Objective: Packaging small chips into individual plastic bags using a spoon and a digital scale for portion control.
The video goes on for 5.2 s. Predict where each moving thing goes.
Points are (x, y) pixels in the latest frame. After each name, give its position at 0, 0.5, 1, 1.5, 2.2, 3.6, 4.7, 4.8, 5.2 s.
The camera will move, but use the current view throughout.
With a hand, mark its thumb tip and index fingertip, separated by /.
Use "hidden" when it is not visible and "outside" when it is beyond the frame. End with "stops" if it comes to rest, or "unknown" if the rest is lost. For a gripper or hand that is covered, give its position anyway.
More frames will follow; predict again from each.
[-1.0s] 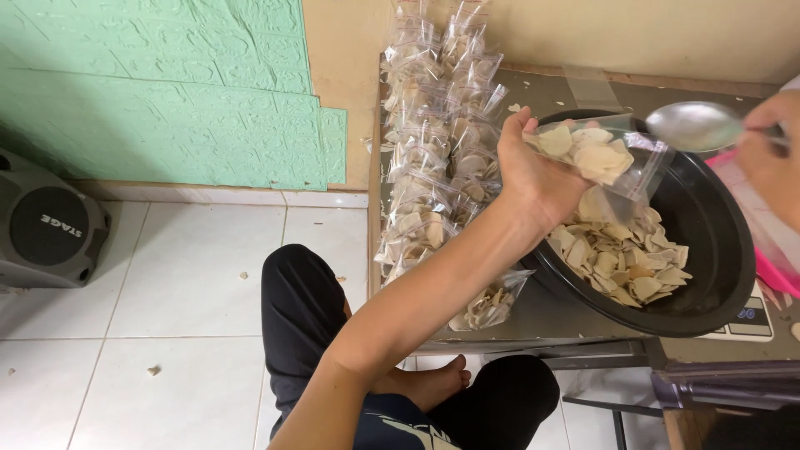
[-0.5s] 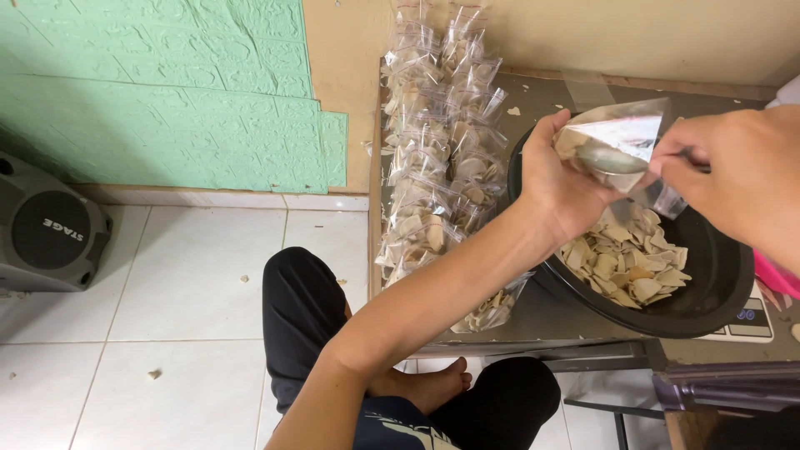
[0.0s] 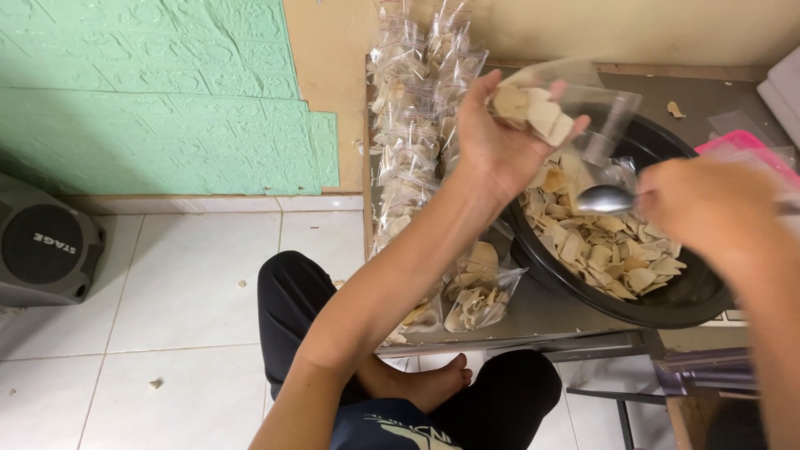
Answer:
clear plastic bag of chips: (556, 115) (609, 137) (575, 127) (552, 124) (564, 125) (578, 157) (611, 183) (614, 210) (611, 194)
metal spoon: (628, 200) (637, 206) (649, 214) (694, 133) (695, 131) (740, 125) (664, 277) stops
left hand: (503, 74)/(533, 76) (561, 89)/(593, 95) (524, 86)/(556, 92) (512, 93)/(538, 92) (525, 99)/(552, 99) (517, 140)/(565, 124) (575, 158)/(578, 139) (572, 165)/(612, 165) (561, 170)/(598, 155)
right hand: (659, 190)/(659, 212) (536, 179)/(538, 168) (548, 182)/(572, 183) (669, 115)/(691, 169) (670, 114)/(681, 145) (751, 154)/(757, 150) (674, 163)/(661, 155) (721, 161)/(693, 161) (662, 194)/(640, 199)

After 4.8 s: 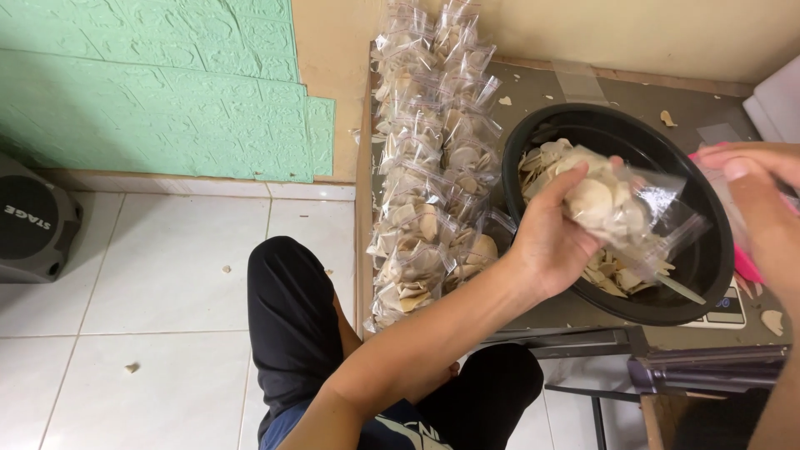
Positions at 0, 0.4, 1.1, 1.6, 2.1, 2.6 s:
clear plastic bag of chips: (619, 209) (617, 193) (640, 191) (634, 206) (633, 209) (653, 221)
left hand: (580, 163)/(620, 164) (568, 167)/(606, 154) (612, 194)/(614, 177) (613, 204)/(614, 188) (594, 200)/(618, 186) (615, 213)/(632, 200)
right hand: (729, 165)/(700, 164) (670, 195)/(646, 199) (706, 182)/(683, 176) (692, 210)/(678, 201) (698, 206)/(683, 199) (712, 242)/(716, 237)

